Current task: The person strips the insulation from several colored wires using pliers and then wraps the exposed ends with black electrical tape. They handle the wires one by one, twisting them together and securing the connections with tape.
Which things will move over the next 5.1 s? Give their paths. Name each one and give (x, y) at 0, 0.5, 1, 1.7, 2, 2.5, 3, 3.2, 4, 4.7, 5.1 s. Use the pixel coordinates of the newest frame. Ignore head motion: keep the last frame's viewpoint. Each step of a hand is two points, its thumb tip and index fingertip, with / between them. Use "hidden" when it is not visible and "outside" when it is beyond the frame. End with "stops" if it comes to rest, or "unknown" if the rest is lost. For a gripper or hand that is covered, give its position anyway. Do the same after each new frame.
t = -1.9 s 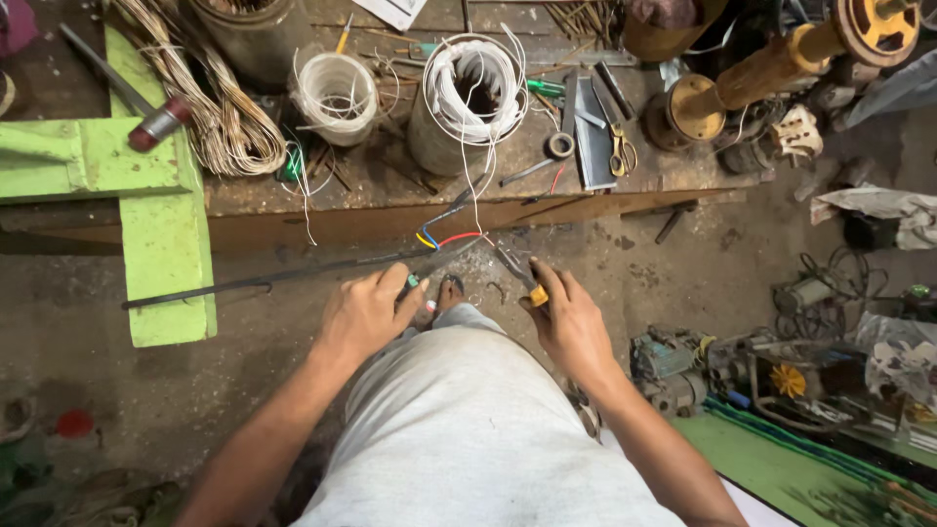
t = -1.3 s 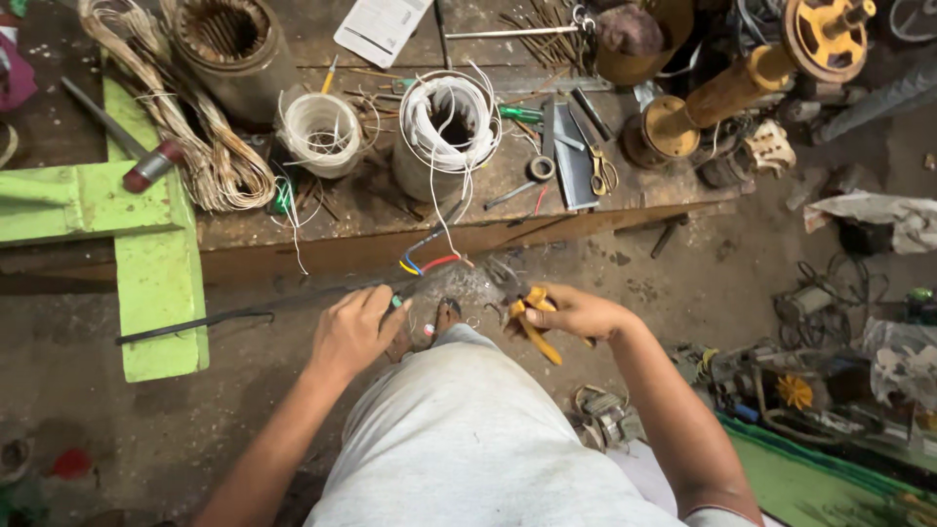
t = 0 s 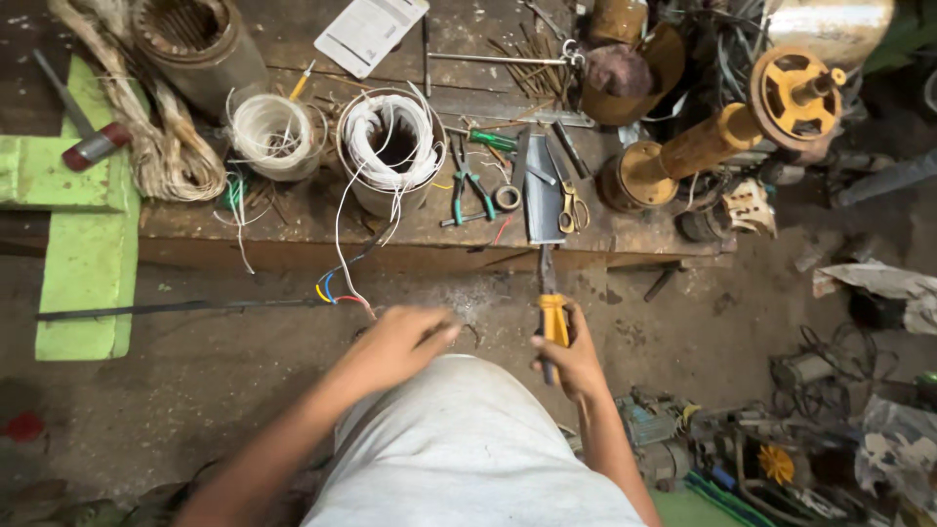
yellow-handled pliers: (550, 307) (496, 269) (418, 275) (410, 281) (416, 284) (540, 195) (550, 191) (541, 201) stops
black cable with red, yellow and blue wires: (329, 300) (310, 271) (340, 258) (345, 263) (346, 261) (316, 297) (305, 289) (304, 295) (289, 289) (288, 282) (291, 278)
left hand: (452, 334)/(447, 328) (335, 304)/(348, 282) (353, 259)/(350, 246) (361, 259)/(361, 247) (366, 265)/(366, 251) (359, 291)/(324, 269) (338, 279)/(316, 264) (337, 283)/(322, 263) (319, 298)/(310, 267) (307, 305)/(305, 277) (303, 276)/(308, 273)
right hand: (535, 336)/(551, 297) (474, 295)/(475, 272) (401, 298)/(406, 278) (386, 297)/(396, 266) (403, 298)/(413, 262) (528, 220)/(555, 184) (540, 208)/(569, 178) (531, 219)/(552, 193) (413, 251)/(419, 234) (334, 236)/(326, 237) (363, 244)/(353, 243)

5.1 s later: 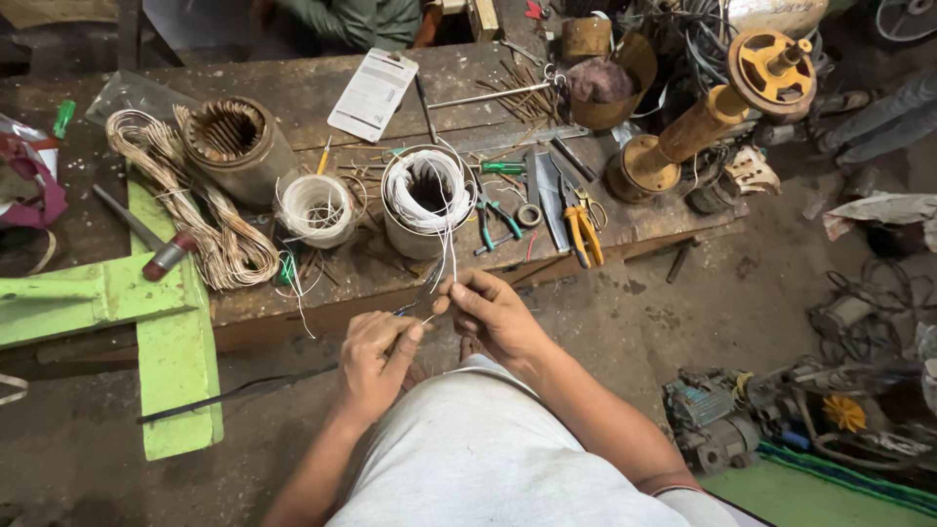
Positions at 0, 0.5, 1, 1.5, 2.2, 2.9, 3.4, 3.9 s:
roll of black electrical tape: (529, 215) (529, 215) (529, 215) (531, 224) (430, 318) (433, 331) (433, 344) (424, 334)
black cable with red, yellow and blue wires: (391, 340) (393, 339) (379, 338) (371, 335) (367, 348) (380, 344) (373, 338) (382, 338)
left hand: (419, 331)/(417, 328) (420, 328)/(418, 329) (407, 336)/(405, 316) (388, 344)/(388, 335) (398, 331)/(397, 314) (417, 342)/(411, 321) (414, 353)/(405, 339) (383, 350)/(382, 324)
right hand: (459, 290)/(448, 291) (459, 289)/(449, 292) (476, 250)/(466, 253) (524, 222)/(526, 214) (449, 331)/(440, 323) (432, 361)/(442, 337) (432, 378)/(428, 318) (447, 346)/(415, 307)

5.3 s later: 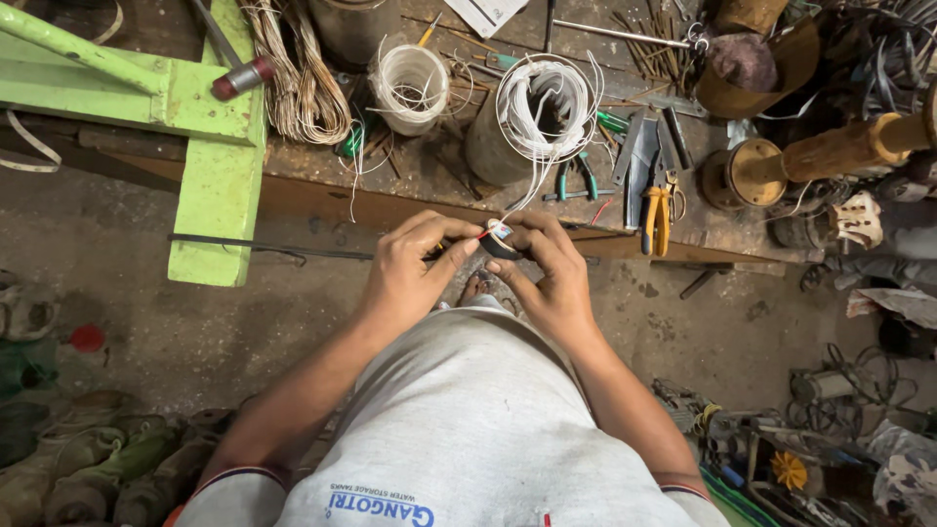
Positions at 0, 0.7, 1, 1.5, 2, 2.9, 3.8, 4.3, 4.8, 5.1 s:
roll of black electrical tape: (501, 239) (485, 212) (458, 210) (499, 238) (477, 203) (500, 229) (483, 194) (486, 244) (490, 254) (504, 299)
black cable with red, yellow and blue wires: (442, 249) (436, 237) (422, 244) (438, 232) (443, 236) (430, 233) (435, 233) (437, 237) (448, 243) (433, 229)
left hand: (472, 245)/(473, 227) (467, 237)/(461, 227) (459, 239)/(457, 225) (463, 230)/(457, 217) (476, 227)/(464, 226) (464, 233)/(463, 214) (474, 229)/(451, 224) (480, 232)/(459, 230) (479, 226)/(470, 234) (485, 215)/(469, 219)
right hand: (490, 267)/(505, 247) (499, 251)/(492, 211) (502, 256)/(506, 213) (514, 233)/(531, 222) (502, 237)/(513, 233) (518, 241)/(542, 231) (521, 226)/(528, 209) (478, 259)/(491, 218) (487, 280)/(479, 260) (525, 324)/(515, 306)

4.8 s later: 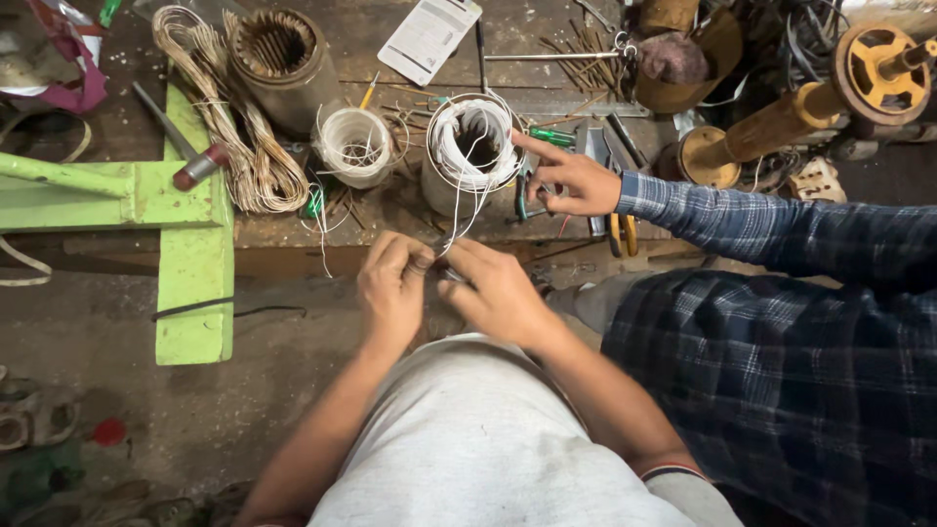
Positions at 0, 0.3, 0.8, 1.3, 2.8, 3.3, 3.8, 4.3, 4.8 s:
roll of black electrical tape: (454, 272) (477, 311) (497, 233) (510, 181) stops
black cable with red, yellow and blue wires: (410, 269) (393, 258) (395, 262) (388, 258) (380, 282) stops
short strip of black tape: hidden hidden hidden hidden (524, 266) (484, 264) (466, 291) stops
left hand: (428, 248)/(423, 257) (430, 237)/(419, 244) (446, 258)/(437, 248) (440, 250)/(431, 245) (492, 291)/(491, 276) (466, 303)/(459, 298) (457, 304)/(460, 300) (450, 304)/(456, 301) (449, 296)/(457, 294)
right hand: (436, 298)/(428, 281) (487, 333)/(475, 318) (572, 217)/(560, 211) (596, 169)/(604, 164) (559, 244)/(565, 238) (517, 277)/(526, 258) (470, 304)/(472, 284) stops

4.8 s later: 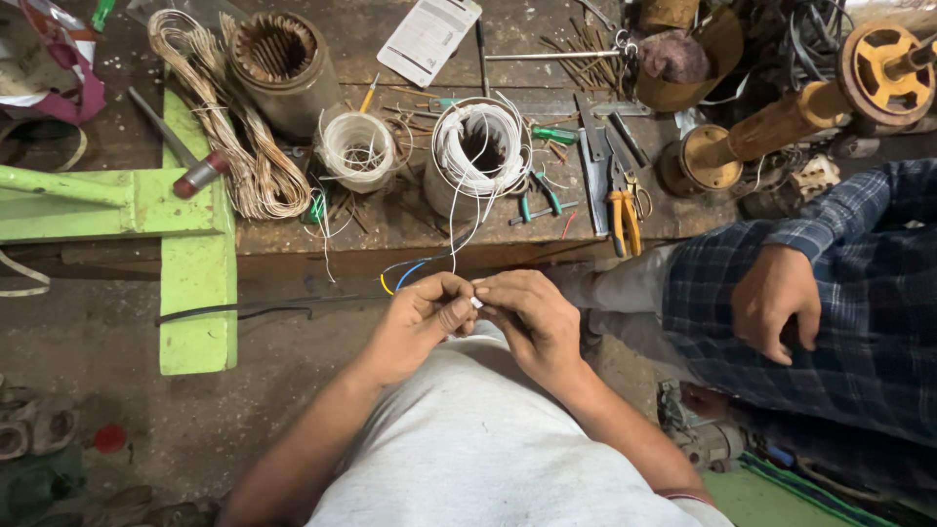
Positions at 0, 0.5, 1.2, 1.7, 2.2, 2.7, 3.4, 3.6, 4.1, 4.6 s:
short strip of black tape: (476, 300) (477, 300) (479, 300) (490, 283) (503, 287) (504, 295) (537, 288) (532, 306) (527, 309) (514, 309)
left hand: (464, 304)/(472, 301) (466, 304)/(472, 303) (468, 305)/(473, 305) (481, 291)/(483, 286) (498, 292)/(497, 287) (500, 303)/(498, 289) (528, 324)/(518, 300) (532, 323)/(525, 300) (520, 332)/(521, 309) (504, 306)/(494, 296)
right hand: (482, 309)/(485, 289) (484, 306)/(486, 289) (487, 308)/(487, 291) (497, 293)/(498, 276) (509, 295)/(510, 282) (512, 299)/(513, 288) (546, 316)/(547, 309) (538, 318)/(537, 313) (533, 323)/(534, 331) (526, 316)/(526, 320)

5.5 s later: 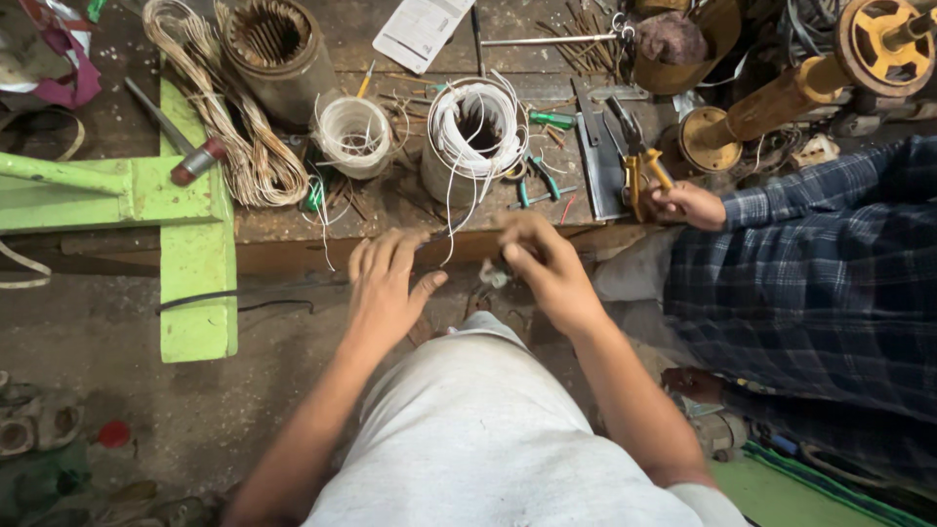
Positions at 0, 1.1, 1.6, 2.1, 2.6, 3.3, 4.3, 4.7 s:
black cable with red, yellow and blue wires: (388, 272) (447, 272) (442, 285) (444, 275) (442, 276) (434, 277) (435, 279) (433, 267)
short strip of black tape: (498, 266) (589, 240) (557, 265) (479, 275) (481, 275) (467, 274) (471, 285) (457, 245)
left hand: (441, 275)/(421, 239) (456, 285)/(447, 262) (454, 280)/(454, 272) (457, 279)/(450, 266) (462, 277)/(466, 253) (456, 275)/(457, 258) (458, 290)/(470, 278) (454, 281)/(455, 268)
right hand: (506, 252)/(505, 241) (596, 180)/(583, 175) (560, 224)/(553, 223) (482, 271)/(481, 269) (487, 271)/(484, 264) (483, 270)/(477, 275) (482, 282)/(477, 248) (489, 239)/(481, 219)

